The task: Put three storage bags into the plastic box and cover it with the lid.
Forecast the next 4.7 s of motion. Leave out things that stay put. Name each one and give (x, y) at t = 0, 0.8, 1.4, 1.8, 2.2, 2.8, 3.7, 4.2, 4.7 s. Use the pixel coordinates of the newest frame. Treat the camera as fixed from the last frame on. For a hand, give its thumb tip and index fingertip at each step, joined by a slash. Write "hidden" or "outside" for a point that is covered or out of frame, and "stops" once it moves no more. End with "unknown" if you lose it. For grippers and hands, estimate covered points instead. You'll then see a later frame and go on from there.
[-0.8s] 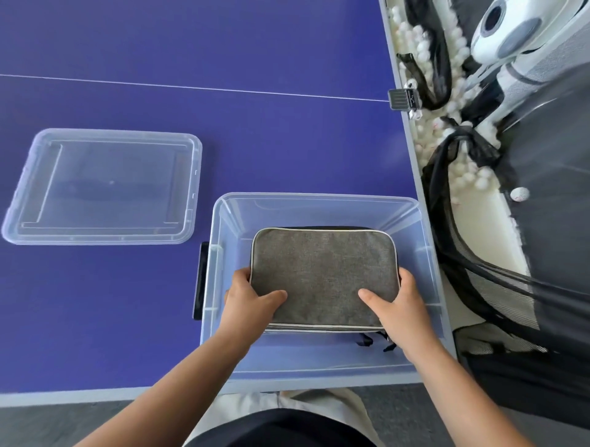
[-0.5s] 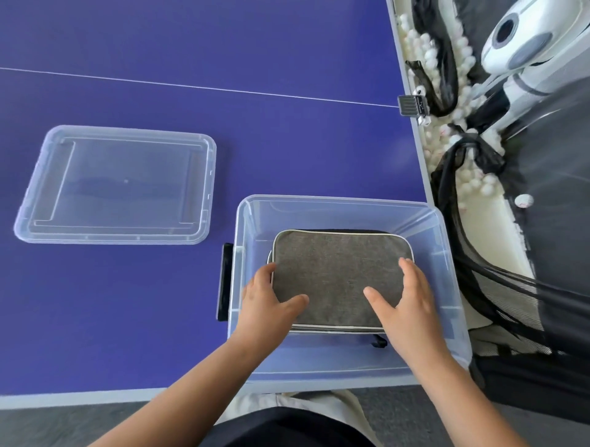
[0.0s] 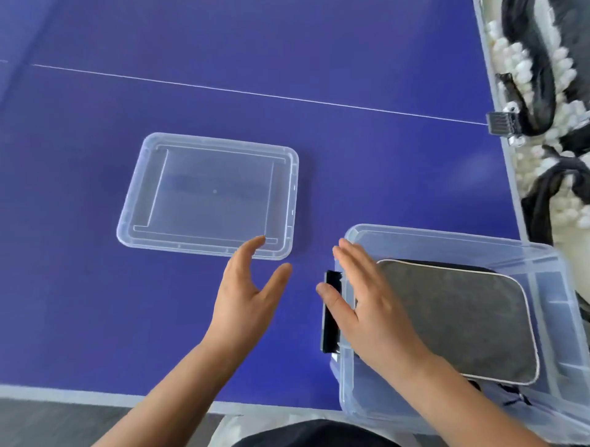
clear plastic lid: (212, 194) (210, 192) (212, 195) (206, 203) (283, 252) (468, 334) stops
left hand: (286, 263)/(265, 233) (175, 190)/(118, 182) (175, 196)/(120, 191) (156, 212)/(85, 208) (217, 264)/(141, 253) (401, 347)/(324, 314) (410, 342)/(333, 311) (384, 331)/(299, 306) (375, 333)/(332, 312)
right hand: (320, 282)/(334, 241) (250, 209)/(294, 196) (256, 211)/(301, 201) (268, 221)/(322, 196) (360, 275)/(411, 237) (540, 364)/(579, 323) (533, 362)/(576, 328) (467, 353)/(465, 309) (409, 342)/(403, 302)

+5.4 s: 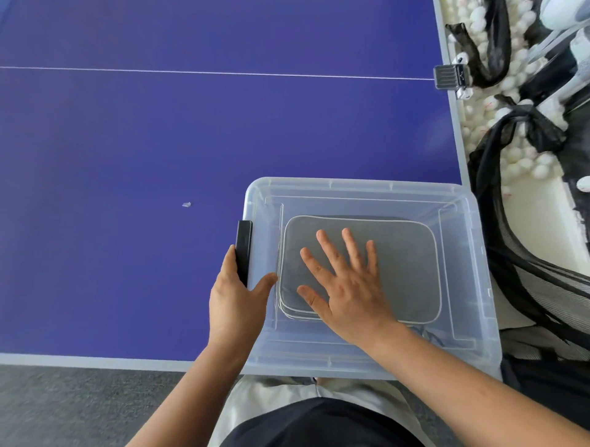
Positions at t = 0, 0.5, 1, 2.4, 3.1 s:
left hand: (274, 269)/(240, 245) (393, 280)/(382, 240) (447, 291)/(438, 246) (449, 291)/(436, 246) (403, 292)/(399, 253)
right hand: (303, 286)/(307, 253) (429, 287)/(442, 260) (465, 264)/(479, 256) (453, 283)/(498, 260) (413, 284)/(422, 265)

